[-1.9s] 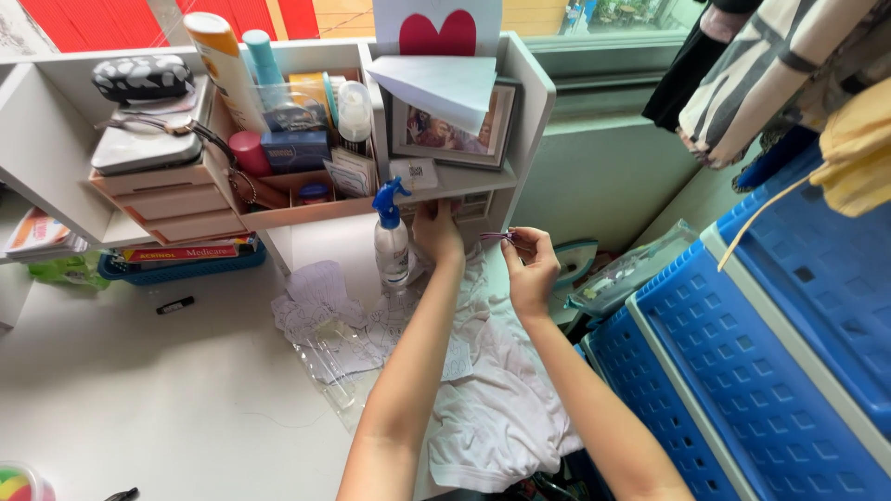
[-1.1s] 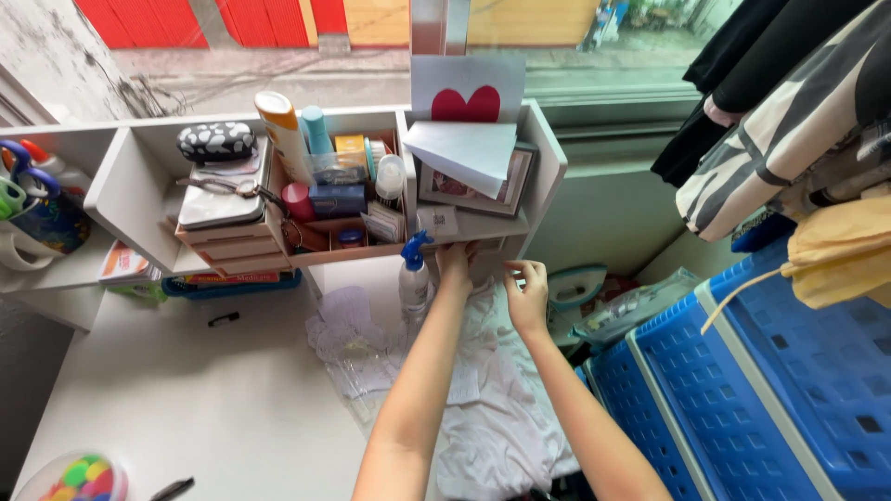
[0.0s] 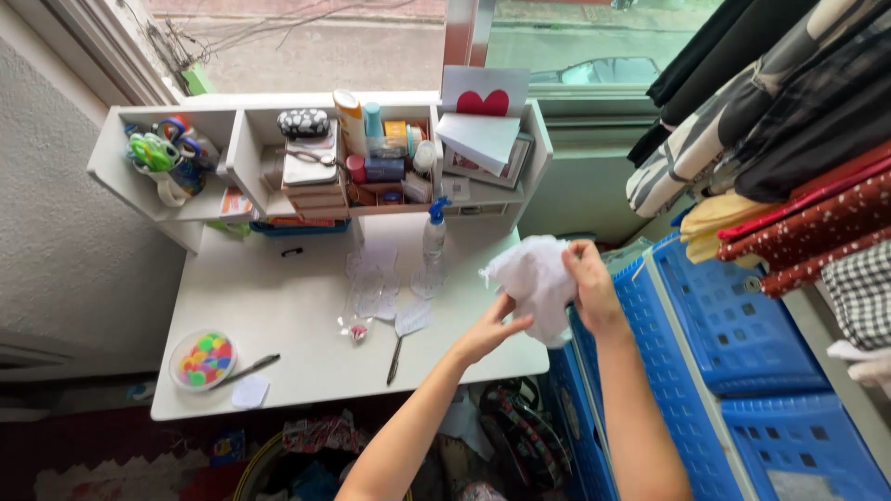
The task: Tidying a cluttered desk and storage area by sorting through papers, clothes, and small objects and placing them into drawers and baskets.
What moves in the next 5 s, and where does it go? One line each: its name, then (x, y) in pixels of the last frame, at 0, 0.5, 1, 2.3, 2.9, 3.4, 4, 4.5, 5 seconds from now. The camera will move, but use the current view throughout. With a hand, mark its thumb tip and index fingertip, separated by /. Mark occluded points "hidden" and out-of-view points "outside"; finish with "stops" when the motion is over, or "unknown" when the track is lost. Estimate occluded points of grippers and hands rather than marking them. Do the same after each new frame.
white cloth: (536, 284) (516, 304) (537, 292) (511, 296) stops
bunch of paper scraps and clear plastic wrapper: (373, 292) (373, 292) (373, 292) (387, 302) (355, 313) (360, 309) (330, 335) (328, 381) (325, 394)
small white paper piece: (249, 392) (249, 392) (249, 392) (249, 392) (249, 392) (249, 392) (249, 392) (249, 392) (269, 404)
left hand: (545, 319)/(527, 280) (469, 296)/(455, 311) (543, 278)/(542, 266) (357, 297)/(348, 299) (326, 315)/(301, 314) (328, 303)/(314, 297) (267, 349)/(264, 341) (235, 436)/(238, 418) (233, 412)/(238, 410)
right hand: (567, 250)/(569, 253) (561, 293)/(568, 259) (542, 307)/(547, 263) (406, 281)/(408, 269) (365, 313)/(365, 284) (329, 310)/(328, 290) (285, 329)/(286, 325) (325, 366)/(327, 362) (324, 326)/(315, 313)

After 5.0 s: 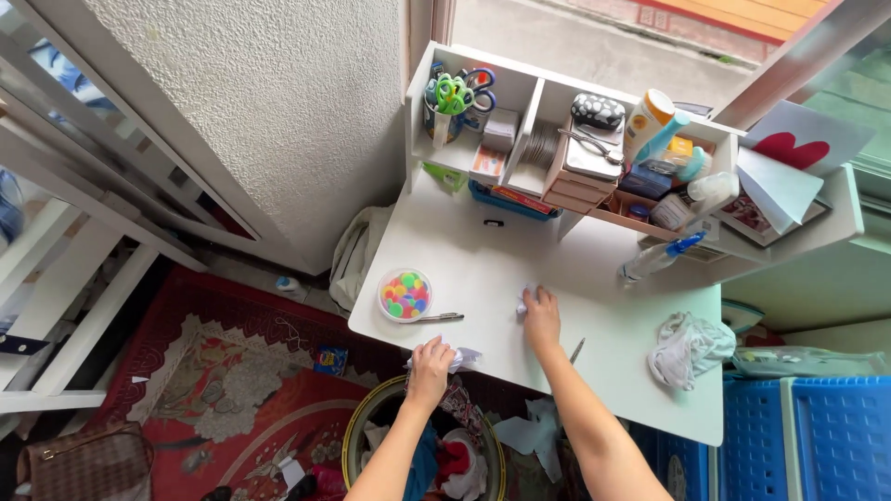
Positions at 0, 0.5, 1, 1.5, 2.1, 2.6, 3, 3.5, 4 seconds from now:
bunch of paper scraps and clear plastic wrapper: (457, 358) (481, 286) (400, 287) (383, 279) (425, 273) (446, 283) (451, 281) (471, 258) (472, 268)
black pen: (436, 319) (436, 319) (436, 319) (466, 298) (479, 240) (483, 243) (482, 228) (512, 250) (504, 278)
black pen cap: (493, 223) (493, 223) (493, 223) (493, 223) (493, 223) (494, 225) (476, 224) (476, 252) (479, 249)
left hand: (448, 359)/(451, 358) (494, 288)/(480, 279) (415, 280)/(392, 277) (403, 276)/(381, 269) (436, 270)/(422, 262) (454, 282)/(440, 273) (458, 279)/(452, 269) (475, 252)/(484, 228) (475, 264)/(487, 235)
right hand: (530, 309)/(525, 293) (495, 299)/(491, 285) (447, 290)/(440, 274) (491, 298)/(488, 289) (502, 230)/(502, 220) (506, 239)/(502, 215) (492, 233)/(492, 234) (531, 269)/(526, 263) (538, 308)/(519, 298)

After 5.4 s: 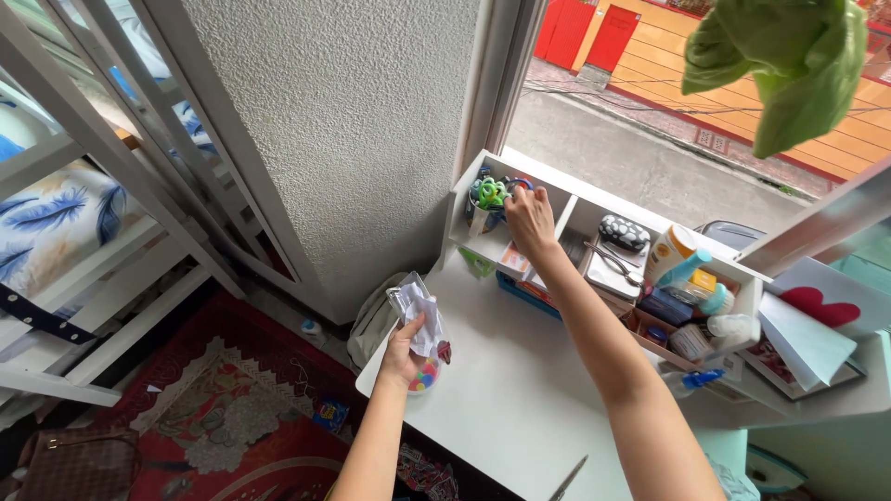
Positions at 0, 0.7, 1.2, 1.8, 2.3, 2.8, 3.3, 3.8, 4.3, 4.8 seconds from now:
bunch of paper scraps and clear plastic wrapper: (419, 315) (397, 312) (377, 375) (453, 308) (435, 308) (412, 305) (459, 286) (467, 274) (465, 277) (506, 266)
round clear tub of colorful pieces: (423, 373) (423, 373) (423, 373) (500, 266) (455, 278) (429, 274) (477, 261) (483, 248) (480, 252) (511, 250)
left hand: (427, 314)/(422, 305) (404, 302)/(404, 301) (393, 362)/(379, 359) (465, 306)/(455, 294) (446, 306)/(439, 293) (426, 303)/(417, 289) (471, 285)/(464, 269) (478, 272)/(470, 259) (476, 276)/(469, 259) (513, 264)/(505, 251)
right hand: (516, 211)/(510, 209) (490, 196)/(495, 160) (442, 344)/(453, 336) (509, 289)/(507, 293) (472, 291)/(476, 299) (484, 253)/(487, 242) (506, 317)/(501, 309) (500, 282)/(500, 273) (460, 374)/(460, 370) (531, 303)/(535, 275)

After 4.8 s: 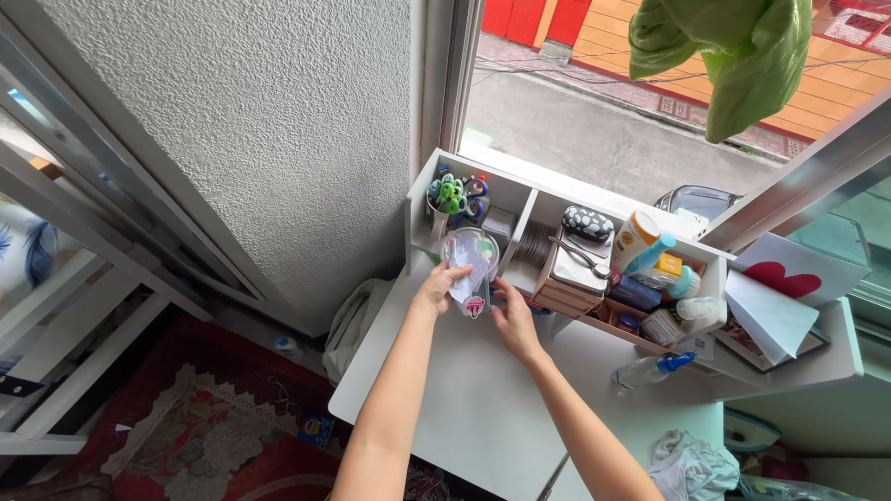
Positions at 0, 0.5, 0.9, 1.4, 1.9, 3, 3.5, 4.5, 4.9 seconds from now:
bunch of paper scraps and clear plastic wrapper: (468, 270) (445, 271) (440, 270) (447, 274) (447, 271) (482, 325) (565, 287) outside outside
dark gray pen: (553, 479) (553, 479) (553, 479) (553, 479) (553, 479) (553, 479) (553, 479) (550, 478) (474, 344)
round clear tub of colorful pieces: (471, 255) (467, 252) (469, 250) (466, 253) (469, 249) (521, 291) (595, 253) (586, 250) (586, 250)
left hand: (475, 268)/(466, 255) (453, 267)/(443, 255) (447, 266)/(438, 255) (454, 271)/(447, 258) (454, 267)/(447, 254) (494, 324)/(489, 295) (573, 286)/(570, 262) outside outside/(315, 481)
right hand: (495, 309)/(497, 279) (476, 291)/(478, 256) (475, 284)/(476, 259) (468, 282)/(474, 265) (464, 292)/(468, 262) (527, 332)/(532, 323) (605, 283)/(612, 272) (539, 475)/(582, 462) (485, 373)/(476, 364)

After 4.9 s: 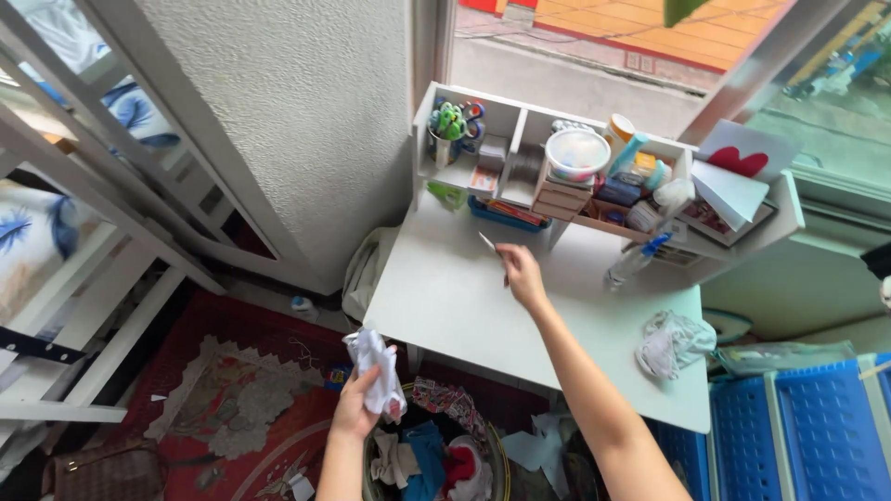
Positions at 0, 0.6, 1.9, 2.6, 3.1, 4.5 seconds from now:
bunch of paper scraps and clear plastic wrapper: (376, 370) (368, 366) (551, 373) outside hidden hidden
clear spray bottle with blue trigger: (633, 262) (633, 262) (687, 293) outside hidden hidden
left hand: (379, 368)/(380, 346) (369, 360)/(364, 347) (561, 371)/(558, 347) outside unknown
right hand: (506, 254)/(497, 249) (448, 96)/(445, 94) (715, 306)/(734, 283) unknown

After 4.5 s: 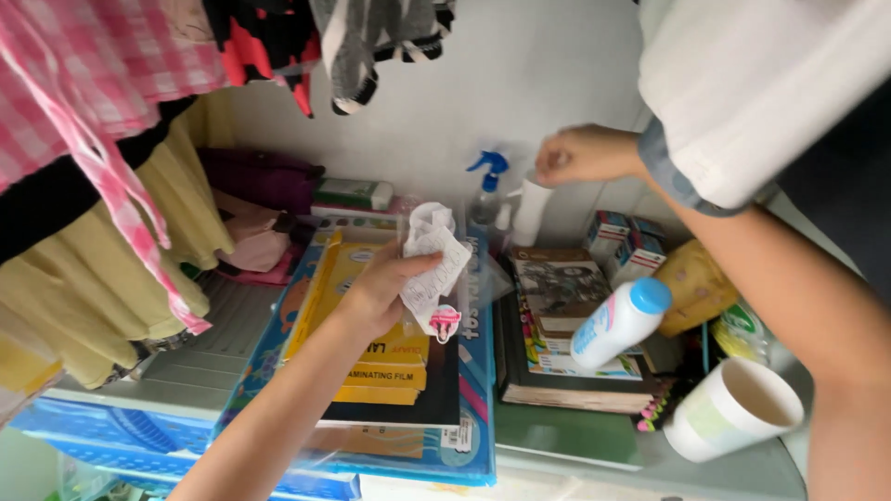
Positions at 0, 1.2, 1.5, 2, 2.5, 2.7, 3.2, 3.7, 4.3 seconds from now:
bunch of paper scraps and clear plastic wrapper: (432, 264) (360, 276) (353, 281) outside hidden hidden hidden hidden hidden
white powder bottle with blue cap: (618, 323) (446, 205) (454, 207) hidden hidden hidden hidden hidden hidden
left hand: (448, 258)/(442, 242) (380, 274)/(363, 248) (367, 274)/(358, 247) outside unknown
right hand: (539, 183)/(546, 172) (454, 192)/(443, 177) (462, 159)/(447, 125) outside unknown

